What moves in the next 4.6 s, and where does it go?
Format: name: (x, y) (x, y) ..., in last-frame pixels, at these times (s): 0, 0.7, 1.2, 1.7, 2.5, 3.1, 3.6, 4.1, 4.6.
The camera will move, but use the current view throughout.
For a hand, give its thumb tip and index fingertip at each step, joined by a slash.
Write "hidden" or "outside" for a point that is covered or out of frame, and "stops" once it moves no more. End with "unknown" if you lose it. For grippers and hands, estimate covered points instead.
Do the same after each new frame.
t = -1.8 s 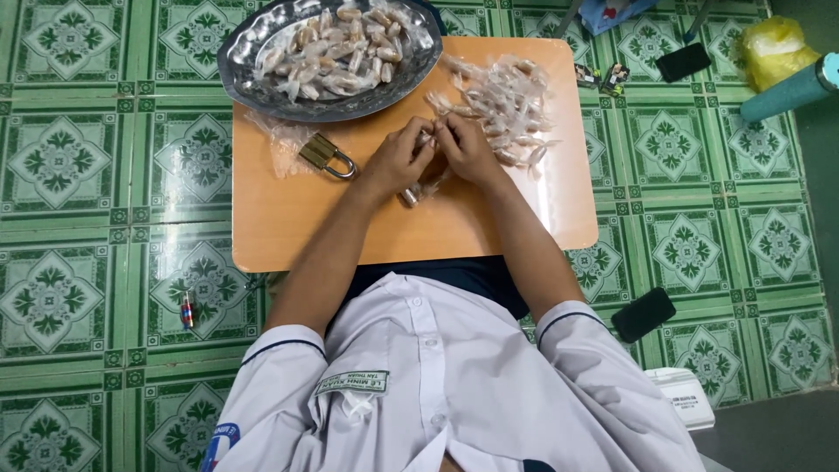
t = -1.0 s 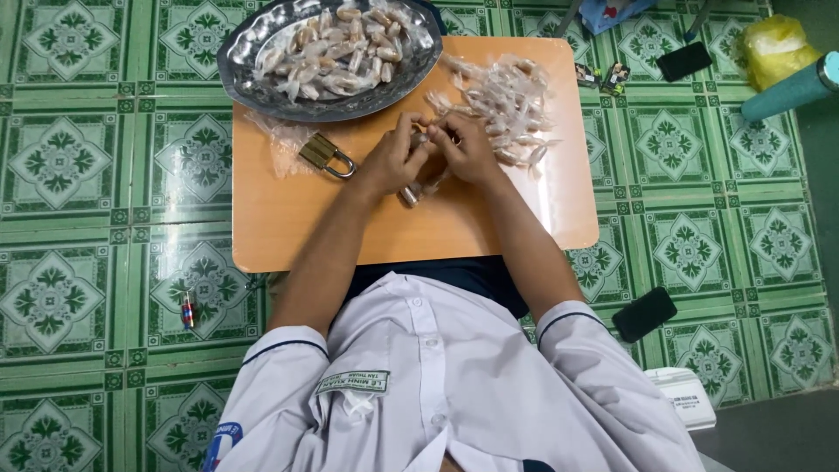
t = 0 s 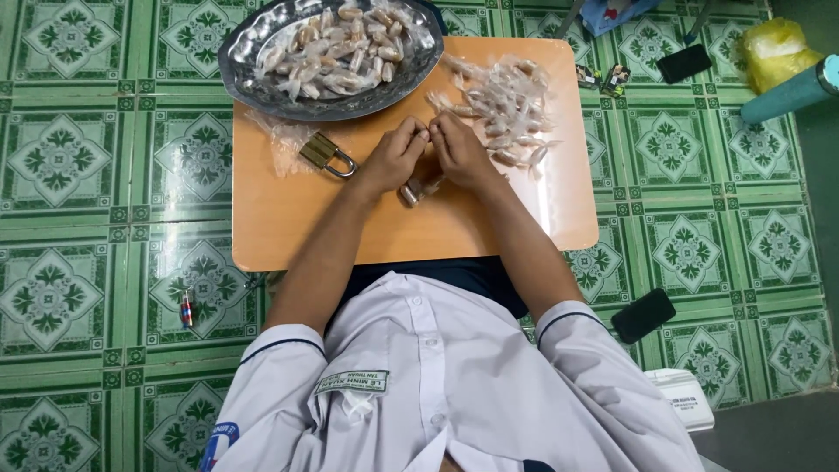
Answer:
candy in clear plastic wrapper: (423, 132) (424, 134) (427, 134) (422, 131) (401, 131) (397, 127) (399, 120) (407, 122) (419, 123)
left hand: (426, 134)/(426, 137) (422, 131)/(427, 143) (431, 136)/(429, 135) (420, 130)/(426, 137) (400, 106)/(404, 122) (397, 108)/(397, 114) (410, 119)/(405, 112) (423, 126)/(422, 115) (426, 130)/(419, 95)
right hand: (433, 126)/(430, 134) (430, 129)/(428, 129) (437, 120)/(447, 144) (427, 134)/(430, 141) (405, 159)/(418, 139) (395, 154)/(407, 134) (411, 139)/(419, 139) (429, 123)/(434, 139) (437, 118)/(438, 137)

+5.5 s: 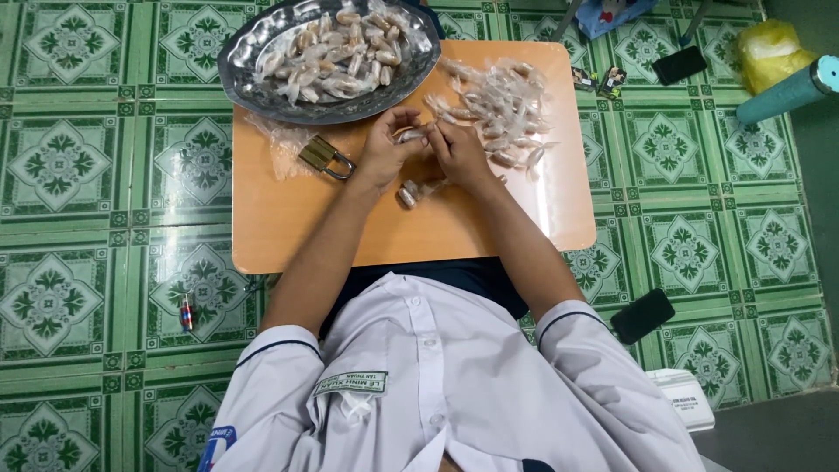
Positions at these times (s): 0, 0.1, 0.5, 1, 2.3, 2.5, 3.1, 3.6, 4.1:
left hand: (429, 143)/(416, 112) (430, 143)/(421, 116) (430, 138)/(433, 126) (430, 134)/(424, 113) (419, 130)/(403, 95) (419, 132)/(401, 96) (411, 127)/(399, 91) stops

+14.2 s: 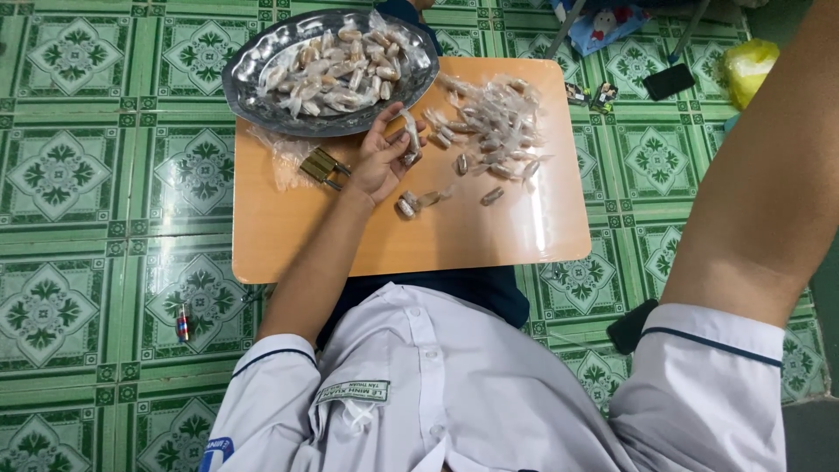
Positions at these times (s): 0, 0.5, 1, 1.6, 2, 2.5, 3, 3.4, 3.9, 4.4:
candy in clear plastic wrapper: (412, 139) (411, 139) (414, 144) (425, 160) (428, 170) (429, 162) (423, 151) (413, 147) (403, 138) (409, 137)
left hand: (406, 136)/(399, 105) (405, 136)/(398, 105) (410, 142)/(403, 110) (419, 156)/(415, 124) (425, 166)/(425, 138) (433, 177)/(424, 144) (421, 160)/(426, 139) (420, 147)/(418, 132) (405, 133)/(397, 128) (407, 137)/(397, 126)

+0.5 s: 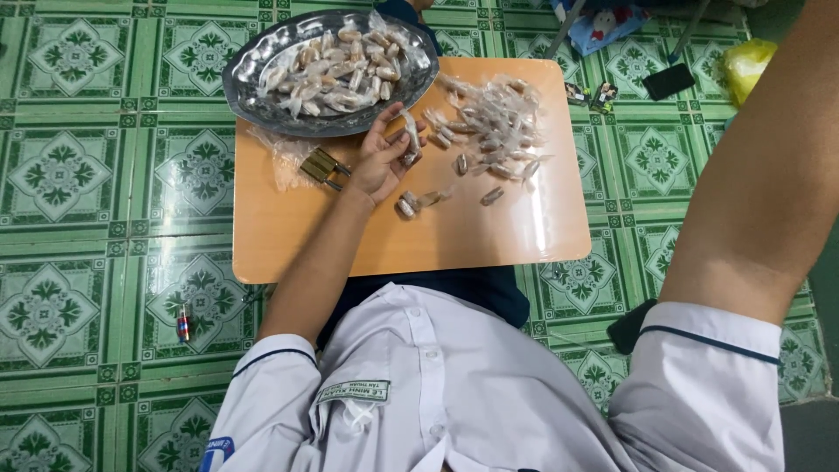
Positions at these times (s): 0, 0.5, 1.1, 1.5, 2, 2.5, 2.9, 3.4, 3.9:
candy in clear plastic wrapper: (412, 139) (415, 144) (425, 159) (429, 170) (429, 162) (423, 151) (414, 146) (403, 137) (409, 137)
left hand: (406, 136)/(398, 105) (410, 142)/(404, 110) (420, 156)/(416, 124) (426, 166)/(426, 138) (434, 176)/(425, 143) (421, 160)/(427, 139) (421, 146)/(419, 132) (406, 133)/(398, 128) (408, 137)/(398, 125)

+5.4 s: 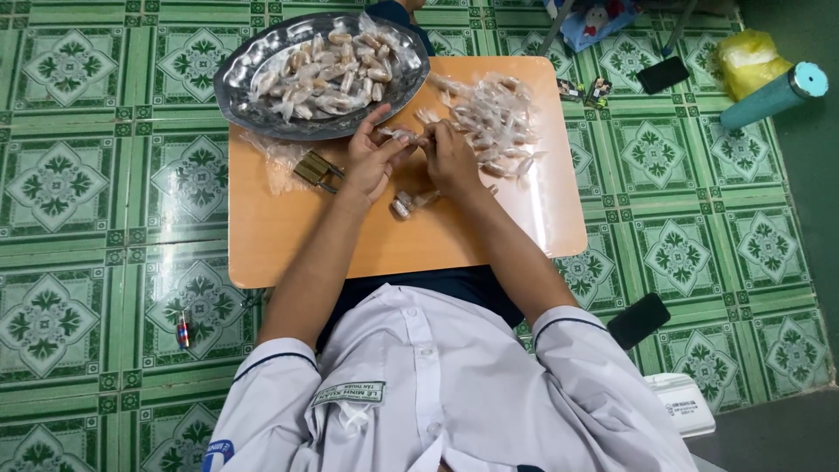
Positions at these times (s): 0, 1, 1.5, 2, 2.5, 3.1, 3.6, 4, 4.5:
candy in clear plastic wrapper: (404, 135) (413, 137) (411, 137) (413, 137) (417, 135) (415, 137) (415, 138) (415, 141) (422, 144)
left hand: (406, 139)/(387, 107) (403, 132)/(402, 126) (397, 128)/(397, 125) (398, 130)/(399, 126) (410, 137)/(408, 127) (405, 136)/(403, 134) (404, 136)/(401, 136) (404, 135)/(402, 130) (415, 144)/(417, 142)
right hand: (419, 136)/(427, 137) (425, 128)/(433, 154) (416, 140)/(415, 131) (423, 132)/(424, 145) (430, 127)/(429, 144) (427, 131)/(431, 148) (423, 132)/(436, 154) (418, 144)/(424, 142) (432, 127)/(431, 154)

